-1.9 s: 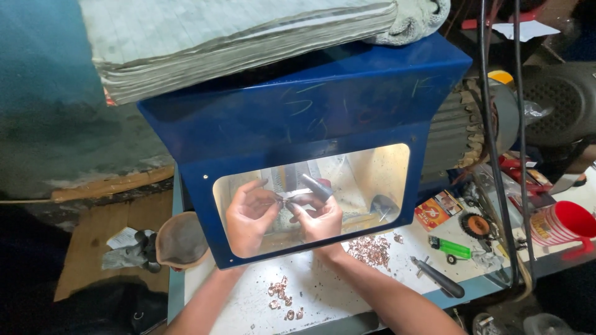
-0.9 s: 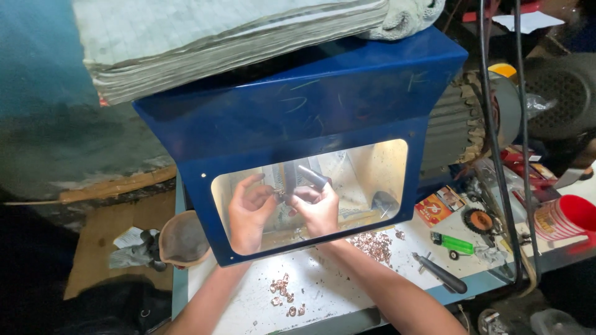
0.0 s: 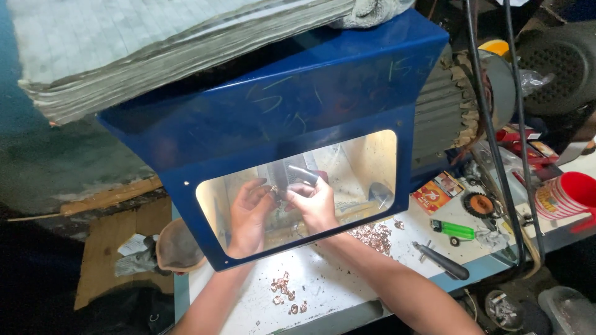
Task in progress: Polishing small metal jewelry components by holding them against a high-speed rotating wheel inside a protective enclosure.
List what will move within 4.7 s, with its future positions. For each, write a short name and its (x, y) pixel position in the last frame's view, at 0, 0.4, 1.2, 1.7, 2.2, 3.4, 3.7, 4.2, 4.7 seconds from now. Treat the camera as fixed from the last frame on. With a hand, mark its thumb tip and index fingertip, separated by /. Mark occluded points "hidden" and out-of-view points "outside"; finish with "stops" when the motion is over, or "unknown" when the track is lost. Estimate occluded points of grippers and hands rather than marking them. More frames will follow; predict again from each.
tapered gray metal ring mandrel: (303, 174) (301, 173) (302, 179) (299, 176) (298, 175) (300, 177) (298, 177) (291, 195) (287, 194)
left hand: (274, 195)/(263, 178) (274, 195)/(264, 179) (281, 207)/(272, 190) (272, 200)/(276, 194) (270, 201)/(272, 193) (274, 185)/(278, 189) (272, 188)/(276, 189) (277, 200)/(281, 197) (274, 199)/(276, 198)
right hand: (281, 195)/(292, 170) (278, 194)/(291, 169) (282, 195)/(290, 178) (278, 201)/(290, 170) (275, 208)/(286, 175) (285, 191)/(288, 173) (278, 191)/(281, 172) (276, 208)/(285, 189) (281, 202)/(280, 211)

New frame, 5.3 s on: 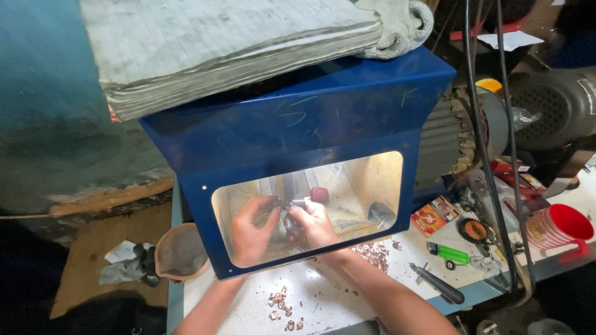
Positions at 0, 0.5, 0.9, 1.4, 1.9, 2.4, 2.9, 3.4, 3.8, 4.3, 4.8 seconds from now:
tapered gray metal ring mandrel: (294, 203) (293, 202) (295, 204) (293, 202) (289, 209) (289, 214) (289, 210) (293, 210) (297, 203) stops
small rose-gold ring: (283, 205) (281, 205) (283, 206) (279, 204) (280, 212) (281, 218) (280, 214) (284, 213) (286, 206) stops
left hand: (279, 209)/(276, 199) (274, 206)/(272, 196) (279, 209)/(276, 200) (275, 207)/(272, 197) (280, 217)/(279, 207) (281, 219)/(280, 214) (280, 219)/(276, 214) (282, 214)/(280, 212) (282, 210)/(277, 200) (279, 208)/(276, 197) (277, 204)/(274, 195)
right hand: (286, 206)/(283, 211) (283, 204)/(282, 211) (284, 208)/(283, 213) (282, 205)/(281, 210) (279, 218)/(278, 223) (281, 223)/(284, 237) (281, 224)/(295, 230) (283, 215)/(283, 229) (286, 208)/(290, 218) (283, 204)/(286, 214) (281, 202)/(282, 212)

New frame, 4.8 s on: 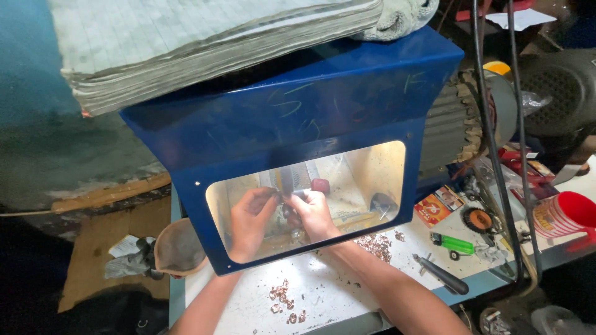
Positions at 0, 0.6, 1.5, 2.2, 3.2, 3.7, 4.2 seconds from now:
tapered gray metal ring mandrel: (295, 195) (295, 197) (291, 203) (295, 198) (304, 186) (303, 184) (289, 201)
small rose-gold ring: (282, 196) (282, 199) (281, 208) (281, 203) (282, 200) (279, 202) (278, 198)
left hand: (276, 198)/(274, 188) (275, 199)/(270, 190) (278, 212)/(279, 208) (275, 206)/(276, 206) (278, 203)/(260, 196) (274, 202)/(263, 200) (277, 200)/(266, 205)
right hand: (280, 195)/(281, 205) (281, 198)/(284, 208) (281, 215)/(281, 223) (284, 205)/(284, 207) (283, 202)/(291, 184) (281, 197)/(293, 184) (278, 209)/(275, 201)

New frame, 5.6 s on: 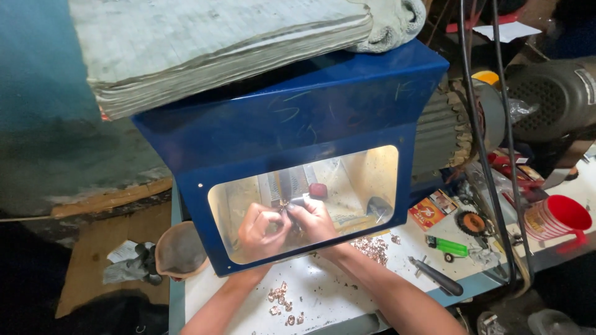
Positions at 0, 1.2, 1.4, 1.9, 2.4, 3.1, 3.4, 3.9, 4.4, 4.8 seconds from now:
left hand: (283, 212)/(280, 225) (287, 211)/(282, 224) (283, 206)/(279, 217) (286, 207)/(282, 217) (285, 205)/(281, 216) (278, 215)/(274, 226) (277, 208)/(272, 216) (276, 202)/(273, 211) (277, 202)/(275, 211) (281, 204)/(276, 211)

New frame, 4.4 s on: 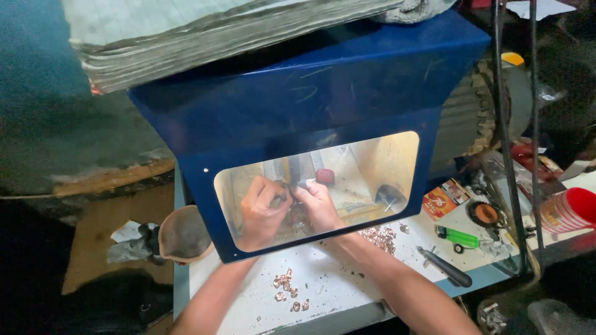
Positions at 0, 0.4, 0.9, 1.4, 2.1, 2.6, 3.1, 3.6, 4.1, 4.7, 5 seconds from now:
tapered gray metal ring mandrel: (298, 185) (299, 185) (297, 191) (300, 192) (303, 192) (306, 185) (308, 184) (328, 168) (325, 168) (306, 185) (284, 232)
small rose-gold ring: (288, 186) (288, 186) (286, 189) (290, 194) (294, 197) (292, 189) (290, 188) (314, 221) (322, 242) stops
left hand: (286, 188)/(283, 197) (289, 190)/(284, 198) (293, 200)/(287, 216) (301, 203)/(292, 221) (305, 206)/(292, 222) (286, 187)/(277, 203) (284, 185)/(273, 195) (311, 226)/(302, 221) (316, 233)/(315, 229) (271, 190)/(274, 183) (264, 186)/(269, 180)
right hand: (288, 187)/(285, 198) (288, 186)/(286, 199) (287, 194)/(287, 208) (290, 198)/(289, 212) (296, 197)/(293, 210) (297, 198)/(300, 207) (297, 190)/(305, 197) (322, 174)/(320, 178) (324, 176)/(320, 179) (304, 200)/(313, 198) (290, 257)/(290, 251)

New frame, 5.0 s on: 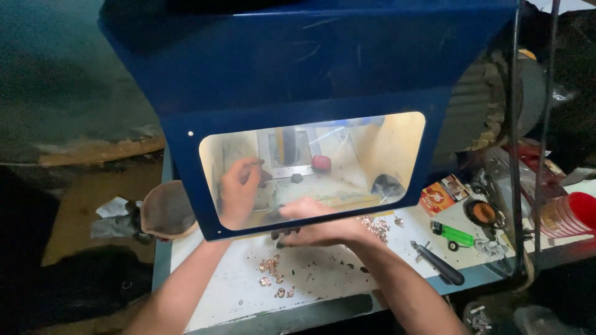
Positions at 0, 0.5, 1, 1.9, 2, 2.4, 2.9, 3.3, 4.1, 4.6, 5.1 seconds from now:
tapered gray metal ring mandrel: (275, 215) (259, 239) (279, 192) (309, 160) (309, 159) (309, 159) (310, 159) (312, 153) stops
small rose-gold ring: (279, 246) (276, 259) (281, 227) (288, 182) (289, 181) (288, 178) (285, 170) stops
left hand: (257, 166)/(263, 161) (258, 166)/(263, 162) (258, 168)/(265, 162) (289, 184)/(286, 176) (289, 184)/(285, 176) (282, 181)/(284, 172) (282, 172)/(282, 166) (283, 165)/(282, 159) (278, 170)/(271, 154) stops
right hand: (279, 241)/(279, 235) (275, 267)/(273, 253) (277, 214)/(274, 204) (291, 183)/(301, 153) (291, 184)/(301, 154) (287, 184)/(298, 152) (286, 177)/(298, 152) (286, 170)/(300, 149) (282, 173)/(296, 168) (284, 172)/(297, 169) (281, 170)/(298, 161)

